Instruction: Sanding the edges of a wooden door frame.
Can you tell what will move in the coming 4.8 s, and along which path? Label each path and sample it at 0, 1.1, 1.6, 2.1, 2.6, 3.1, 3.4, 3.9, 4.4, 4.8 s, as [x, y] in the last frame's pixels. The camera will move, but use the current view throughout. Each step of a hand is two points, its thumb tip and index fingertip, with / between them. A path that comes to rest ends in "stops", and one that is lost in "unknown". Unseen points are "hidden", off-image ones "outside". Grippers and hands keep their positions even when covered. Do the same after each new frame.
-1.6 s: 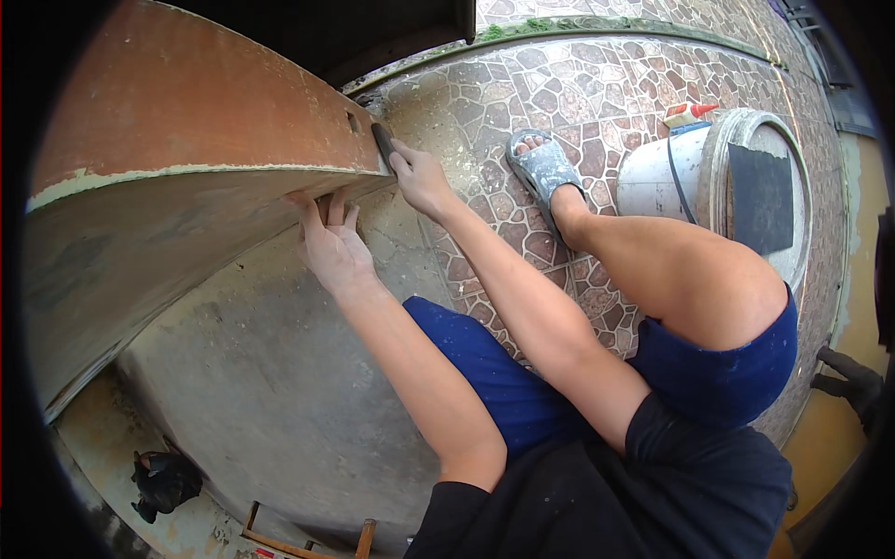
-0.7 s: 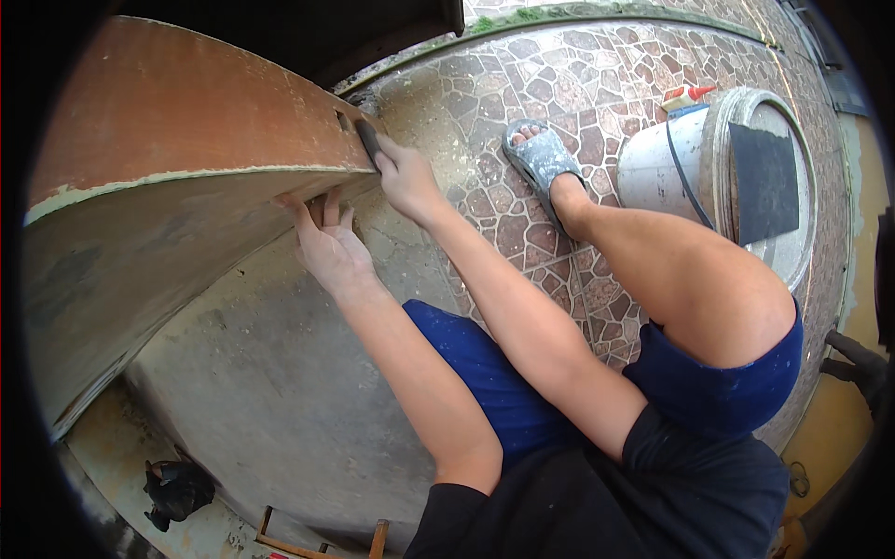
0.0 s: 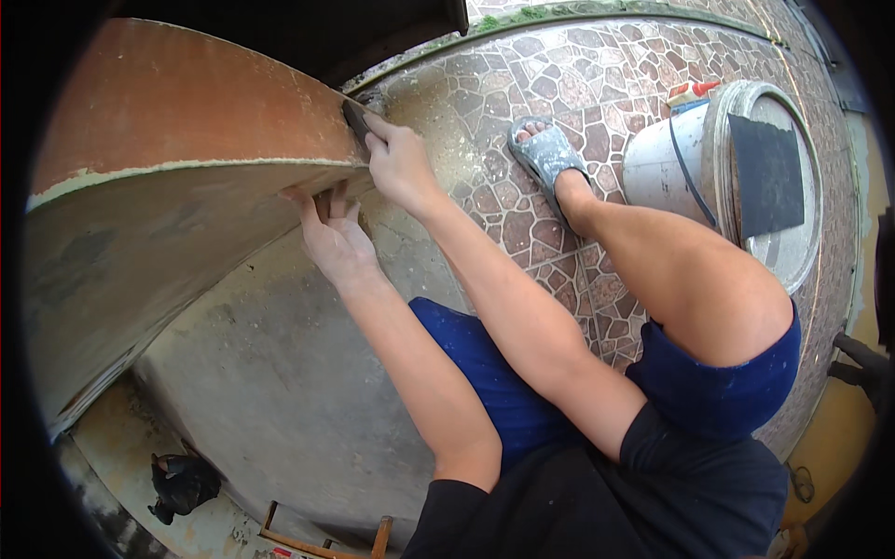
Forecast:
sanding block wrapped in dark sandpaper: [358, 126] [400, 169] [437, 175] [437, 144] [463, 134] [365, 131] [369, 134] [345, 153] [394, 136] [394, 134]
left hand: [289, 190]/[307, 181] [293, 183]/[314, 179] [398, 156]/[411, 154] [398, 148]/[407, 144] [443, 162]/[447, 158] [315, 180]/[322, 194] [285, 174]/[314, 163] [285, 176]/[305, 162] [297, 167]/[311, 158] [293, 168]/[311, 159]
right hand: [376, 133]/[374, 114] [416, 157]/[395, 148] [461, 152]/[430, 168] [451, 157]/[462, 132] [467, 130]/[471, 130] [382, 145]/[380, 119] [379, 146]/[373, 126] [376, 155]/[368, 131] [398, 142]/[391, 122] [395, 139]/[390, 124]

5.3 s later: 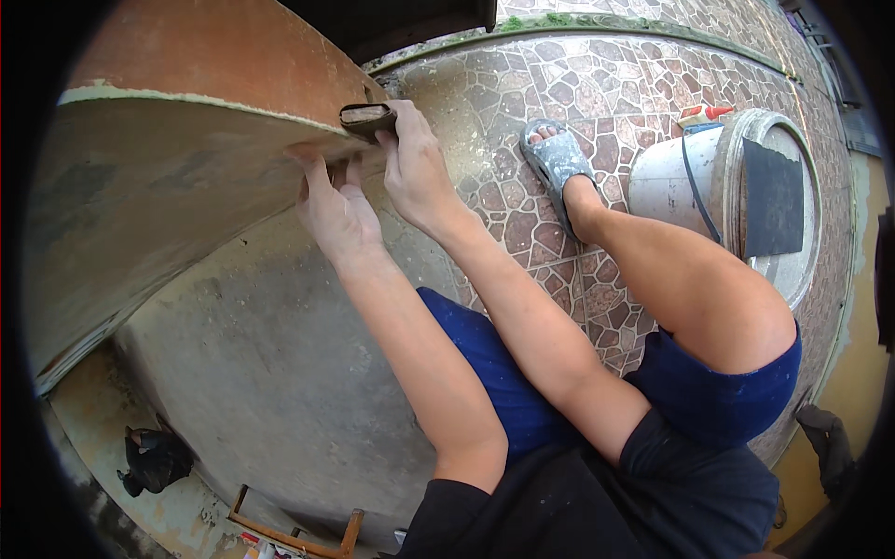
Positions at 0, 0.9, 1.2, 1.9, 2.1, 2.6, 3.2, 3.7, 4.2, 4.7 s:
sanding block wrapped in dark sandpaper: [368, 120] [395, 124] [345, 102] [345, 63] [246, 29] [302, 42] [383, 78] [377, 64] [401, 90] [423, 123]
left hand: [303, 147]/[313, 143] [305, 146]/[319, 139] [302, 144]/[326, 131] [299, 148]/[325, 141] [300, 145]/[330, 133] [302, 142]/[332, 125] [303, 153]/[327, 133] [300, 154]/[320, 134] [311, 138]/[335, 134] [308, 143]/[327, 135]
right hand: [396, 134]/[394, 113] [395, 134]/[405, 110] [353, 104]/[364, 82] [329, 53]/[343, 47] [253, 32]/[266, 18] [292, 41]/[308, 29] [365, 73]/[375, 64] [359, 64]/[368, 60] [373, 82]/[381, 75] [404, 114]/[411, 113]

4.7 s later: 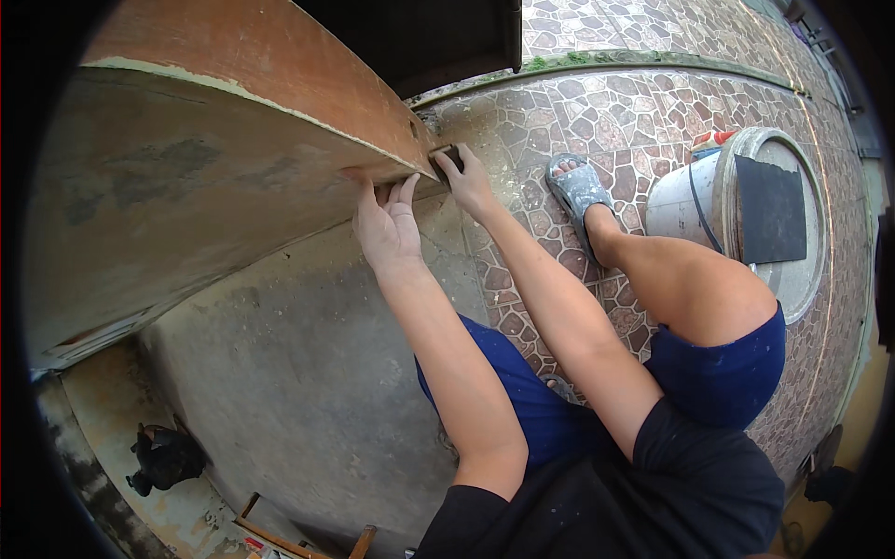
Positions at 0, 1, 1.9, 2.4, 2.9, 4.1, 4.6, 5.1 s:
sanding block wrapped in dark sandpaper: [446, 161] [423, 146] [452, 183] [438, 210] [445, 177] [446, 201] [438, 169] [436, 148]
left hand: [348, 176]/[362, 169] [341, 177]/[359, 168] [347, 179]/[362, 170] [344, 189]/[353, 181] [351, 179]/[359, 172] [331, 203]/[356, 184] [340, 196]/[352, 178] [341, 195]/[356, 179]
right hand: [429, 153]/[435, 152] [416, 153]/[425, 154] [446, 171]/[456, 151] [435, 189]/[440, 168] [438, 167]/[445, 149] [441, 196]/[453, 166] [438, 165]/[451, 133] [435, 152]/[444, 122]

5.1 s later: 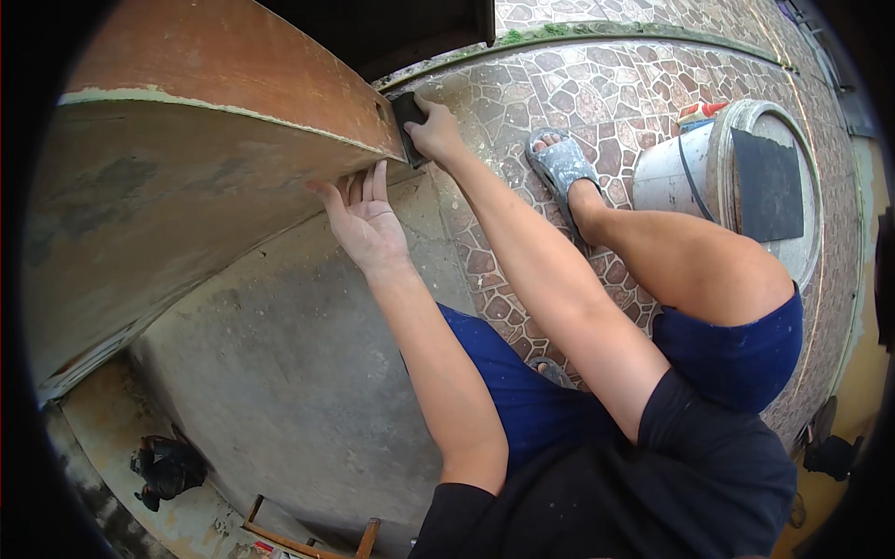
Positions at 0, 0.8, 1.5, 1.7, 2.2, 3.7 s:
sanding block wrapped in dark sandpaper: [408, 129] [398, 136] [374, 101] [371, 139] [364, 146] [333, 108]
left hand: [307, 188]/[325, 168] [309, 186]/[321, 169] [318, 170]/[339, 166] [315, 178]/[337, 174] [312, 183]/[335, 181] [308, 196]/[340, 183]
right hand: [407, 133]/[416, 102] [400, 136]/[408, 102] [377, 105]/[391, 64] [372, 137]/[381, 91] [363, 142]/[374, 90] [337, 109]/[348, 50]

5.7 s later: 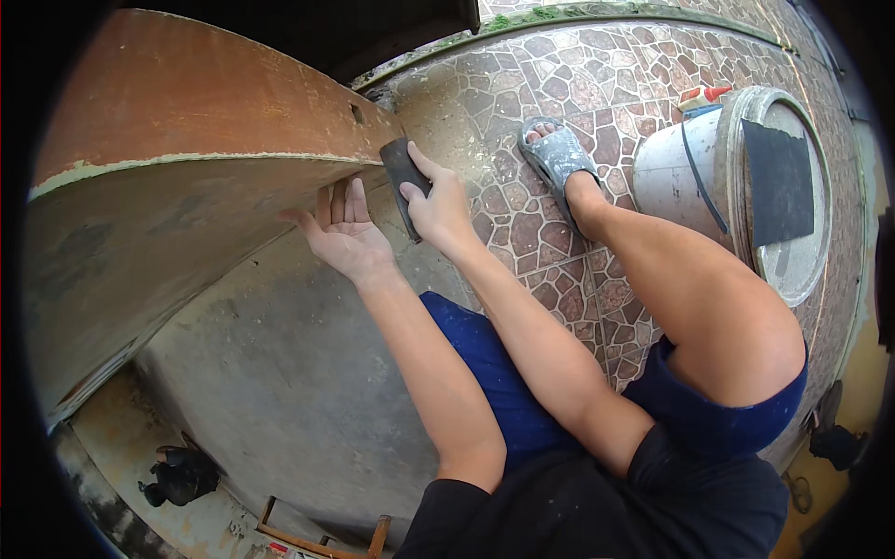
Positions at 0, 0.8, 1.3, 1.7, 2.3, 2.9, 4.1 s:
sanding block wrapped in dark sandpaper: [406, 186] [428, 167] [436, 162] [438, 170] [424, 140] [424, 100] [406, 112]
left hand: [281, 205]/[328, 178] [283, 199]/[327, 170] [289, 189]/[330, 165] [289, 189]/[324, 168] [307, 175]/[329, 167] [321, 166]/[335, 161] [328, 168]/[336, 164]
right hand: [413, 173]/[422, 134] [431, 168]/[440, 131] [440, 154]/[438, 148] [450, 165]/[443, 158] [431, 146]/[440, 123] [414, 118]/[421, 96] [411, 126]/[417, 102]

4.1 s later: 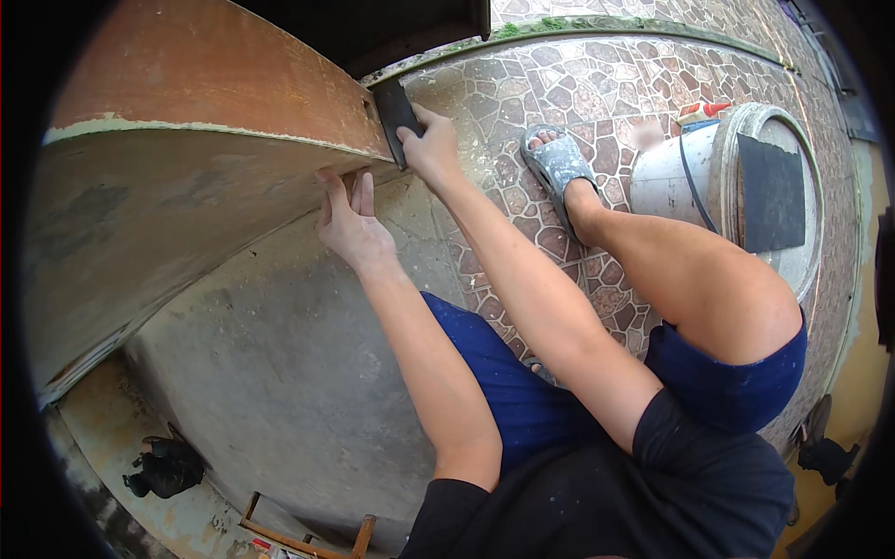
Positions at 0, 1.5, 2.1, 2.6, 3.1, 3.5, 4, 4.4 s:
sanding block wrapped in dark sandpaper: [396, 122] [353, 210] [317, 182] [315, 162] outside [186, 46] outside [183, 7]
left hand: [321, 174]/[327, 170] [378, 183]/[392, 135] [347, 171]/[352, 126] [362, 174]/[392, 115] [324, 153]/[330, 163] [272, 148]/[229, 212] [270, 142]/[232, 200] [267, 140]/[231, 200]
right hand: [400, 135]/[407, 112] [424, 210]/[365, 180] [377, 181]/[322, 156] [391, 131]/[294, 103] outside [189, 87]/[227, 31] [218, 46]/[252, 15] [195, 39]/outside

